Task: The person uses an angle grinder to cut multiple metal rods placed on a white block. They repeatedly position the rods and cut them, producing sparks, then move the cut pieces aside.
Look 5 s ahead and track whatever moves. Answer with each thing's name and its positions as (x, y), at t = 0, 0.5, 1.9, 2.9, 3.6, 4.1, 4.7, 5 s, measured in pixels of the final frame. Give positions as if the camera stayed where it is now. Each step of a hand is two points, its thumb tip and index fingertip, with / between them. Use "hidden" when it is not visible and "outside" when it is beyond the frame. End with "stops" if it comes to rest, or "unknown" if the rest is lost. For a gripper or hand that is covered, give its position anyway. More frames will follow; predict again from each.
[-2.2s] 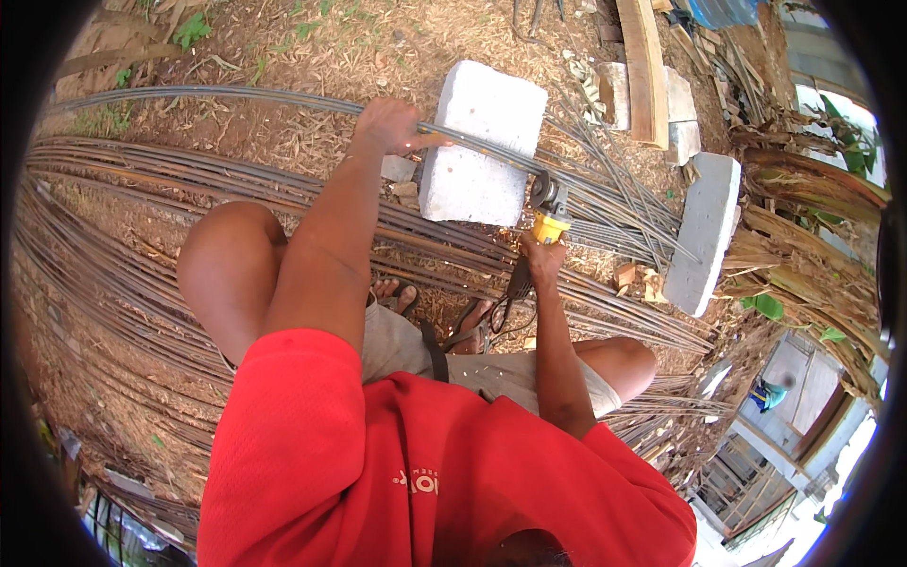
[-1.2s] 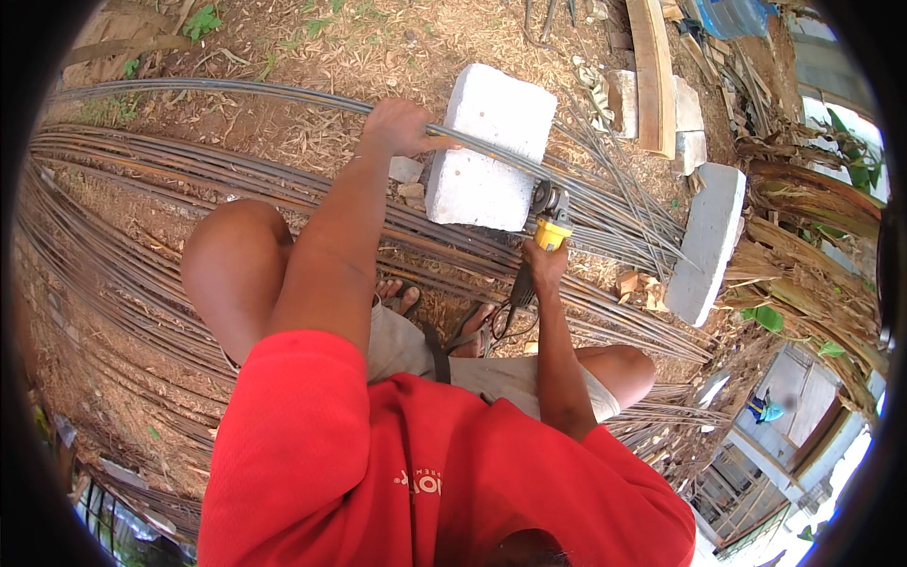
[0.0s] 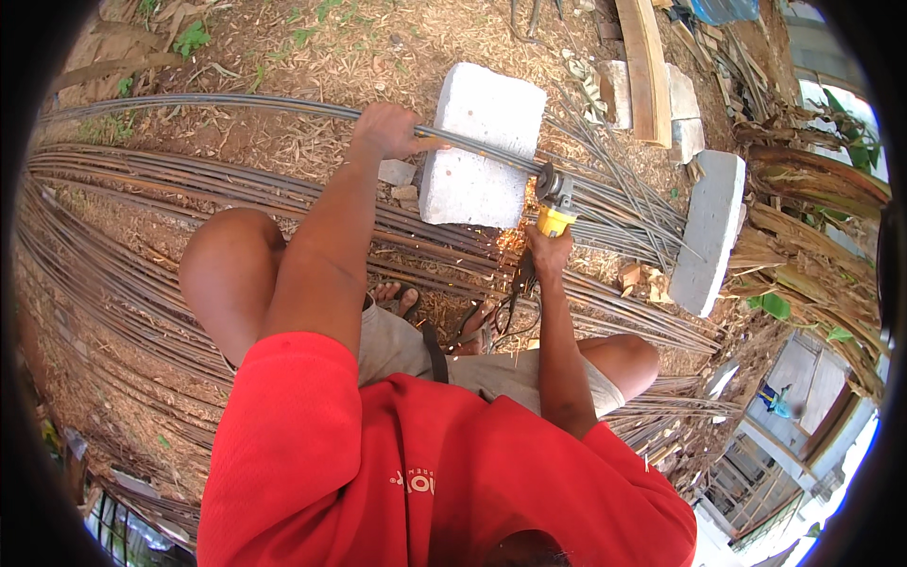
yellow and black angle grinder: (553, 221) (552, 226) (608, 227) (680, 353) (689, 360) (683, 339) (688, 346) (681, 331)
bundle of long metal rods: (402, 125) (402, 126) (397, 127) (363, 127) (530, 169) (526, 161) (552, 179) (561, 177)
left hand: (447, 149)/(401, 140) (447, 150)/(400, 142) (443, 150)/(400, 138) (398, 147)/(361, 133) (643, 234)/(625, 206) (565, 189)/(526, 170) (606, 205)/(573, 180) (597, 201)/(572, 170)
right hand: (528, 225)/(544, 217) (529, 229)/(543, 224) (589, 220)/(597, 219) (680, 345)/(674, 342) (691, 349)/(685, 345) (685, 328)/(679, 324) (688, 334)/(682, 330) (684, 319)/(680, 314)

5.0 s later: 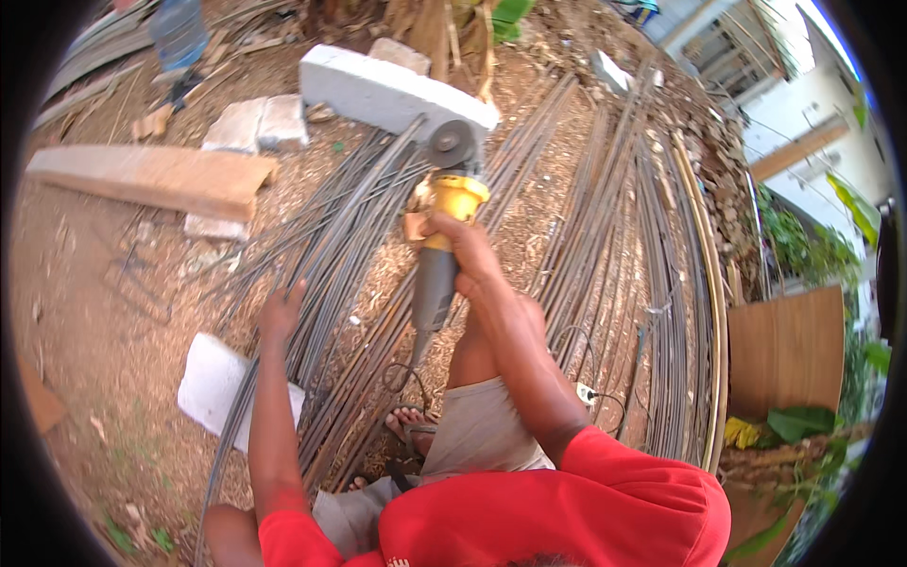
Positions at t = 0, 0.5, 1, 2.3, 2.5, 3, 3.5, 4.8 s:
yellow and black angle grinder: (449, 223) (396, 231) (368, 277) (321, 362) (316, 360) (319, 357) (318, 351) (314, 347)
bundle of long metal rods: (281, 315) (252, 361) (233, 426) stops
left hand: (303, 284)/(282, 291) (213, 356)/(199, 355) (244, 432)/(222, 425) (251, 425)/(241, 440) (247, 422)/(237, 436) (248, 421)/(236, 432) (247, 419)/(238, 434) (248, 418)/(236, 424)
right hand: (425, 224)/(429, 218) (367, 245)/(377, 233) (342, 292)/(348, 278) (322, 387)/(319, 367) (318, 384)/(315, 365) (321, 381)/(317, 361) (317, 374)/(314, 354) (315, 372)/(311, 353)

